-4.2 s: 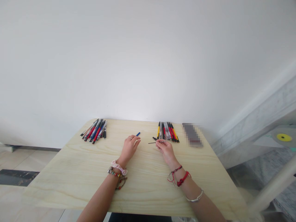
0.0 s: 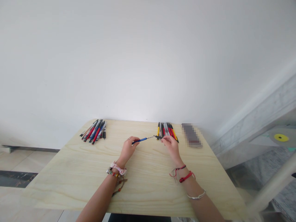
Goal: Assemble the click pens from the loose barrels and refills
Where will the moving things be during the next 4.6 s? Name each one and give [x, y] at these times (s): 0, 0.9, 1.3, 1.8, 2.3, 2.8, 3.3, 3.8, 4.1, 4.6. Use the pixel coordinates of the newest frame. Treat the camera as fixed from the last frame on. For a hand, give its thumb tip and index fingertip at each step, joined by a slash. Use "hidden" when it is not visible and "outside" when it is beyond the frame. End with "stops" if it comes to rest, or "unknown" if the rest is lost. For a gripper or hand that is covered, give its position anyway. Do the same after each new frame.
blue pen barrel: [140, 140] [140, 141] [140, 140] [142, 142] [144, 143] stops
black pen grip tip: [158, 137] [161, 138] [161, 138] [158, 140] [155, 142] stops
right hand: [162, 139]/[163, 138] [165, 138]/[167, 138] [165, 138]/[167, 138] [163, 140]/[164, 139] [159, 143]/[159, 141] [158, 142]/[158, 144] stops

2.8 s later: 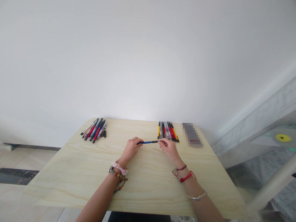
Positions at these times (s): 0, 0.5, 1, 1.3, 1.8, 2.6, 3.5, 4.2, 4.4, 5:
black pen grip tip: [155, 142] [156, 142] [156, 143] [156, 142] [156, 143] [155, 143] [155, 140] [139, 132] [140, 134] [136, 134]
right hand: [158, 141]/[158, 143] [157, 144]/[157, 141] [158, 144]/[157, 144] [157, 144]/[156, 142] [159, 143]/[158, 142] [158, 142]/[158, 146] [159, 138]/[160, 145] [148, 155]/[145, 151] [149, 157]/[143, 152] [149, 156]/[145, 154]

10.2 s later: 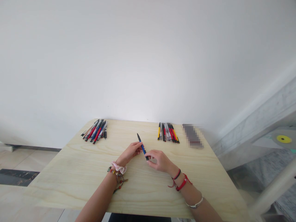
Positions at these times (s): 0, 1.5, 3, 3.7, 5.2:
blue pen barrel: [143, 149] [144, 149] [144, 149] [156, 137] [164, 133]
black pen grip tip: [138, 137] [136, 137] [135, 135] [149, 126] [163, 125]
left hand: [144, 141]/[144, 146] [141, 139]/[142, 142] [141, 139]/[141, 141] [142, 140]/[142, 138] [106, 134]/[103, 133]
right hand: [148, 161]/[145, 157] [148, 157]/[145, 154] [150, 158]/[148, 157] [160, 142]/[158, 141] [150, 153]/[149, 154]

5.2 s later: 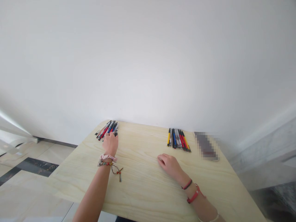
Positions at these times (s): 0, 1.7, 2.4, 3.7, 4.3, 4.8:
clear pen barrel: hidden [158, 154] [157, 153] [152, 151] [151, 150] [146, 143]
translucent pen grip tip: hidden [168, 151] [170, 151] [167, 151] [167, 150] [175, 144]
thin black ink refill: hidden [164, 152] [164, 152] [160, 151] [161, 150] [164, 143]
left hand: [117, 135]/[114, 134] [157, 154]/[160, 158] [157, 153]/[158, 155] [151, 150]/[153, 151] [150, 149]/[153, 150] [144, 143]/[147, 144]
right hand: [159, 159]/[158, 161] [173, 145]/[176, 156] unknown

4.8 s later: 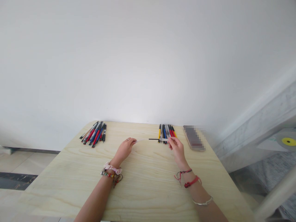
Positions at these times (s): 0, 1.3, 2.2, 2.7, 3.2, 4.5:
translucent pen grip tip: [165, 139] [166, 139] [160, 146] stops
thin black ink refill: [155, 139] [148, 142] [150, 145] [147, 145] [147, 149] [146, 147]
left hand: [134, 142]/[137, 142] [137, 142]/[138, 144] [139, 144]/[139, 146] [135, 143]/[136, 145] [137, 148]/[138, 146] [137, 146]/[138, 147]
right hand: [169, 138]/[169, 138] [170, 138]/[170, 137] [158, 146]/[157, 144] [158, 147]/[157, 148] [156, 152]/[157, 152] [159, 148]/[158, 150]

